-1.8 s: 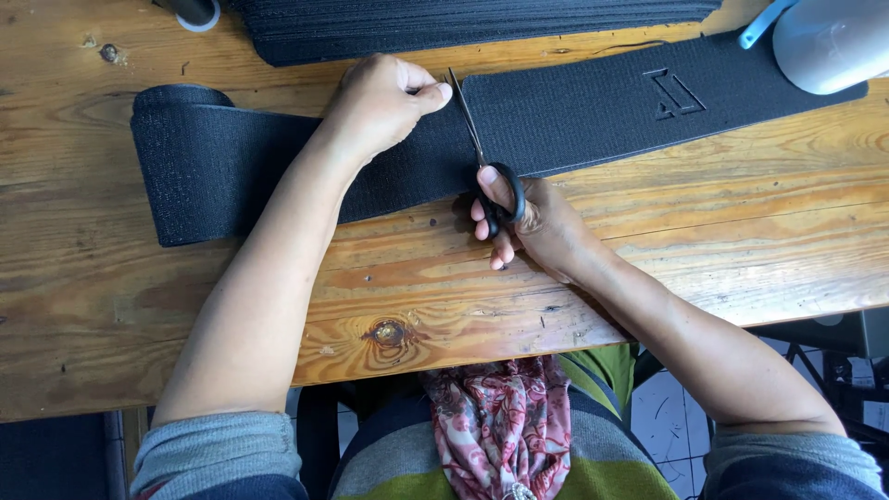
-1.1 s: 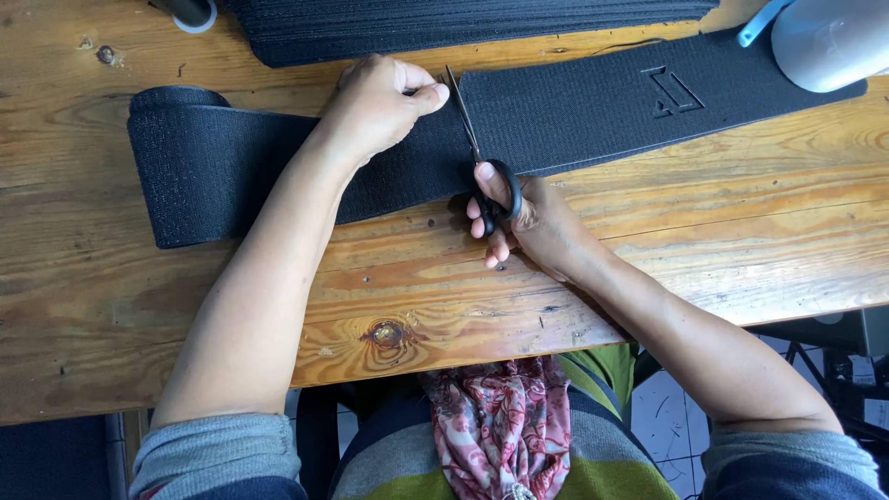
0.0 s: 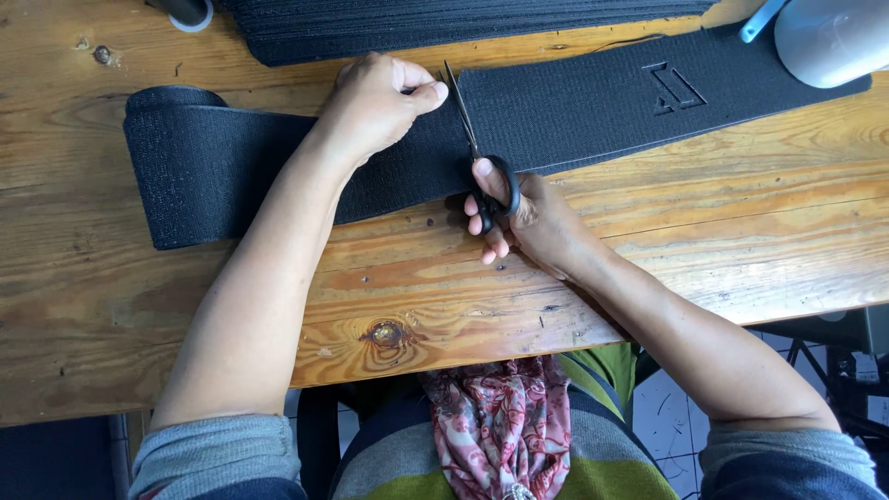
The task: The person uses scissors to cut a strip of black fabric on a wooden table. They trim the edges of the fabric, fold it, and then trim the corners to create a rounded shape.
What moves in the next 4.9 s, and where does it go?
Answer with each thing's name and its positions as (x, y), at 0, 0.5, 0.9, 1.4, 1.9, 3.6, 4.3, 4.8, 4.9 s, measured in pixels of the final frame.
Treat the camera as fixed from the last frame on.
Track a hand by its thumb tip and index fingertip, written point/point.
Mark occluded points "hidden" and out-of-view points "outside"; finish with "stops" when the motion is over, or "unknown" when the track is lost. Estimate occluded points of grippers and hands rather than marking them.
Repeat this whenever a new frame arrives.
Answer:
black-handled scissors: (475, 156) (476, 155) (475, 155) (584, 107) (582, 74) (554, 106) (561, 103) (567, 82) (568, 83)
roll of black fabric: (187, 161) (187, 161) (187, 160) (186, 154) (187, 148) (124, 119) (137, 105) (151, 92) (151, 92)
left hand: (445, 88)/(417, 117) (447, 89)/(416, 119) (448, 92)/(407, 116) (446, 103)/(435, 123) (430, 135)/(422, 132) (184, 146)/(75, 9) unknown
right hand: (480, 166)/(471, 214) (480, 165)/(472, 218) (475, 174)/(470, 217) (574, 151)/(570, 157) (563, 119)/(574, 116) (549, 150)/(572, 128) (552, 145)/(571, 126) (556, 133)/(578, 113) (556, 125)/(577, 110)

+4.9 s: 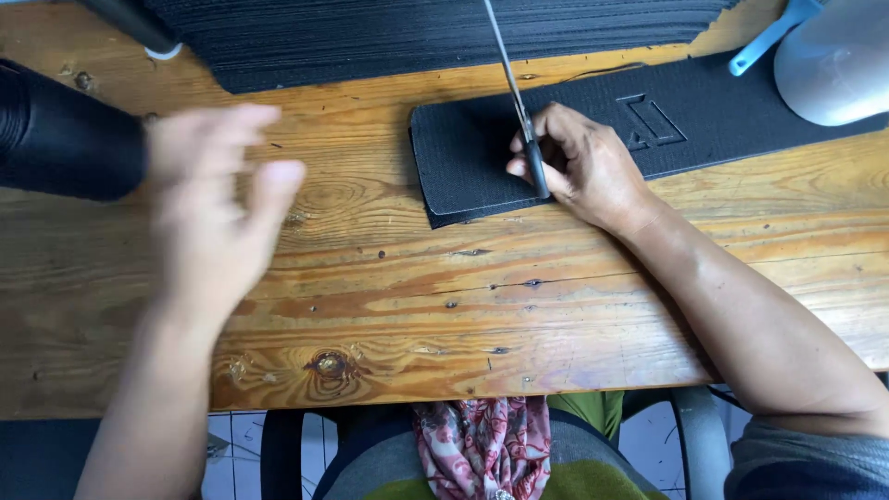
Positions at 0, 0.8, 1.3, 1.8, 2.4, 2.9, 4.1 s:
black-handled scissors: (524, 122) (516, 123) (531, 124) (531, 131) (538, 112) (543, 113) (547, 84)
black fabric strip with embossed logo: (649, 122) (649, 122) (646, 124) (649, 122) (645, 123) (642, 126) (536, 160)
left hand: (280, 161)/(258, 118) (433, 160)/(409, 94) (439, 163)/(424, 117) (433, 162)/(428, 126) (430, 157)/(425, 124) (427, 163)/(414, 137) (310, 187)/(297, 171)
right hand: (510, 166)/(534, 151) (498, 158)/(524, 143) (498, 155)/(525, 129) (500, 156)/(523, 132) (509, 154)/(522, 131) (510, 156)/(519, 118) (581, 107)/(596, 86)

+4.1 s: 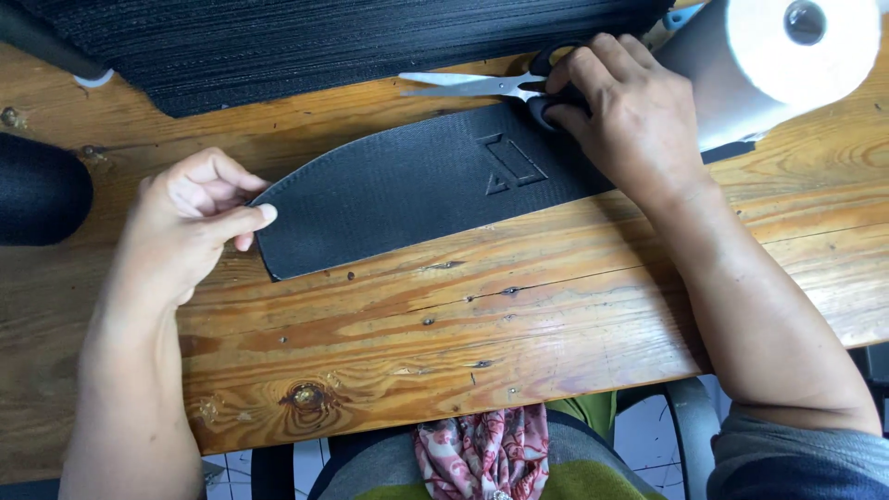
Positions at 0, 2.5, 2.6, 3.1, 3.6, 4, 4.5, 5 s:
black-handled scissors: (511, 86) hidden hidden hidden hidden hidden hidden outside
black fabric strip with embossed logo: (508, 164) (436, 163) (436, 164) (438, 162) (427, 165) (422, 167) (421, 166) (422, 152)
white plastic roll: (767, 58) (767, 58) (767, 58) (696, 93) (751, 81) (839, 62) stops
left hand: (273, 213)/(257, 199) (205, 171)/(183, 151) (205, 171)/(184, 151) (205, 173)/(182, 153) (193, 169)/(165, 149) (187, 169)/(160, 149) (188, 170)/(161, 148) (163, 158)/(123, 136)
right hand: (548, 107)/(562, 86) (705, 113)/(720, 18) (677, 133)/(710, 19) (689, 102)/(762, 24) unknown

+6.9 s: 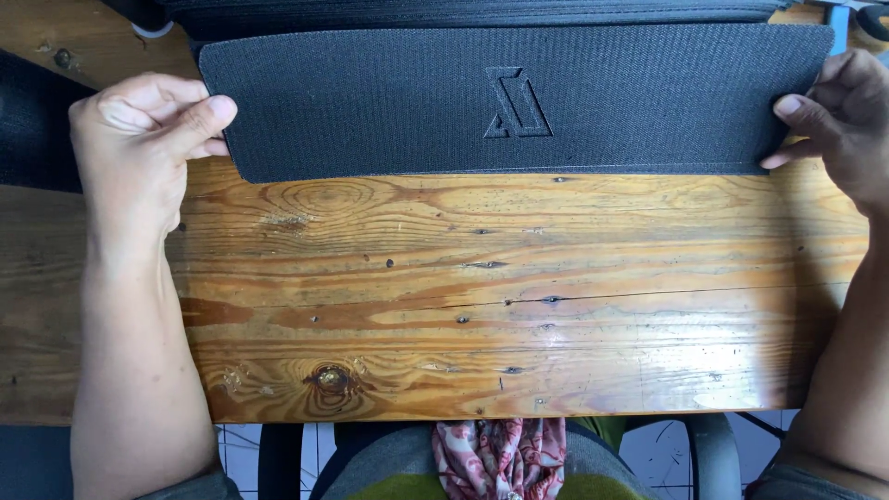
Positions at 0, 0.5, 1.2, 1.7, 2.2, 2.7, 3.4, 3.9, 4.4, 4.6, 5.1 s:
black fabric strip with embossed logo: (515, 103) (513, 108) (479, 123) (477, 130) (475, 136) (474, 134) (487, 125) (503, 116) (510, 123) stops
left hand: (228, 98)/(209, 92) (234, 108)/(215, 96) (218, 113)/(194, 114) (213, 116)/(189, 113) (212, 119)/(189, 118) (212, 120)/(189, 119) (218, 116)/(193, 112) (224, 106)/(204, 90) (237, 117)/(217, 112) (243, 120)/(220, 117) (244, 124)/(224, 115)
right hand: (784, 102)/(819, 87) (781, 102)/(822, 87) (766, 120)/(808, 110) (757, 141)/(811, 132) (755, 146)/(801, 135) (754, 142)/(805, 140) (763, 123)/(815, 118) (766, 120)/(820, 93) (764, 113)/(808, 92) (766, 111)/(815, 91) (771, 109)/(819, 85)

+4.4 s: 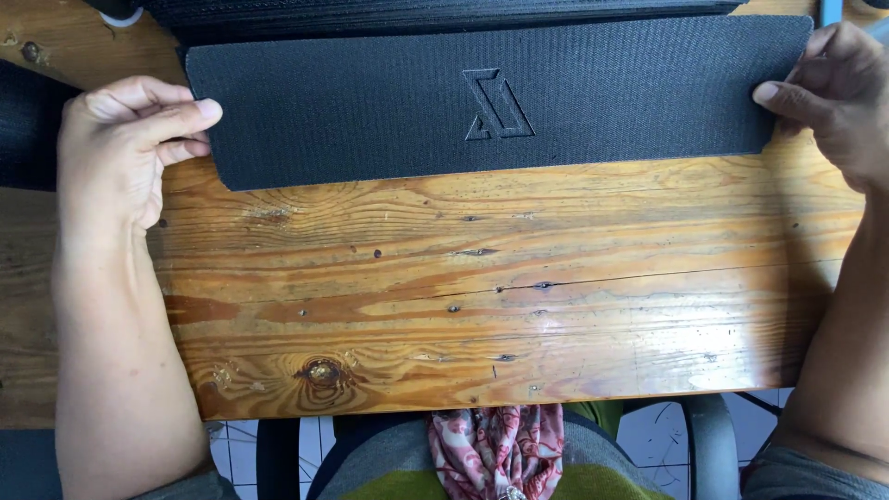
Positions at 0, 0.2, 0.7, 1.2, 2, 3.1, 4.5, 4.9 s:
black fabric strip with embossed logo: (497, 104) (499, 103) (499, 103) (496, 103) (463, 139) (427, 181) (411, 210) (415, 221)
left hand: (214, 106)/(192, 101) (220, 109)/(194, 106) (220, 113)/(199, 104) (221, 113)/(198, 104) (198, 162)/(180, 162) (159, 220)/(134, 222) (152, 266)/(125, 248) (497, 169)/(506, 92)
right hand: (759, 87)/(804, 64) (761, 85)/(810, 62) (766, 83)/(815, 56) (764, 83)/(811, 57) (757, 101)/(795, 91) (706, 120)/(731, 85) (666, 137)/(706, 133) (618, 158)/(637, 145)

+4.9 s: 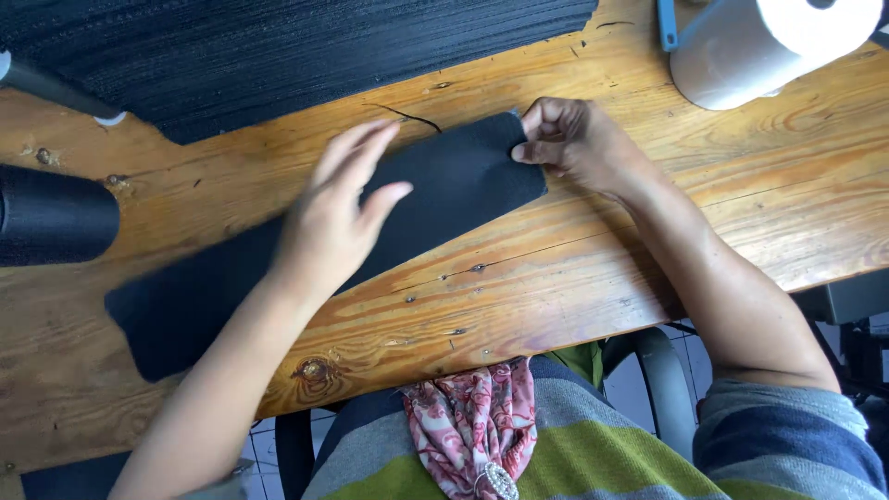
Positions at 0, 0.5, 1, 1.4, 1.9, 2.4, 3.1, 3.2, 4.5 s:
black fabric strip with embossed logo: (364, 233) (293, 259) (289, 259) (292, 257) (345, 269) (335, 267) (338, 268) (337, 267) (345, 271)
left hand: (399, 184)/(391, 131) (470, 140)/(460, 130) (472, 150)/(439, 159) (464, 148)/(437, 155) (463, 159)/(439, 152) (461, 166)/(441, 154) (461, 162)/(442, 145) (445, 143)/(439, 144) (460, 139)/(442, 149)
right hand: (511, 157)/(521, 145) (484, 175)/(484, 159) (484, 177)/(482, 161) (504, 191)/(503, 185) stops

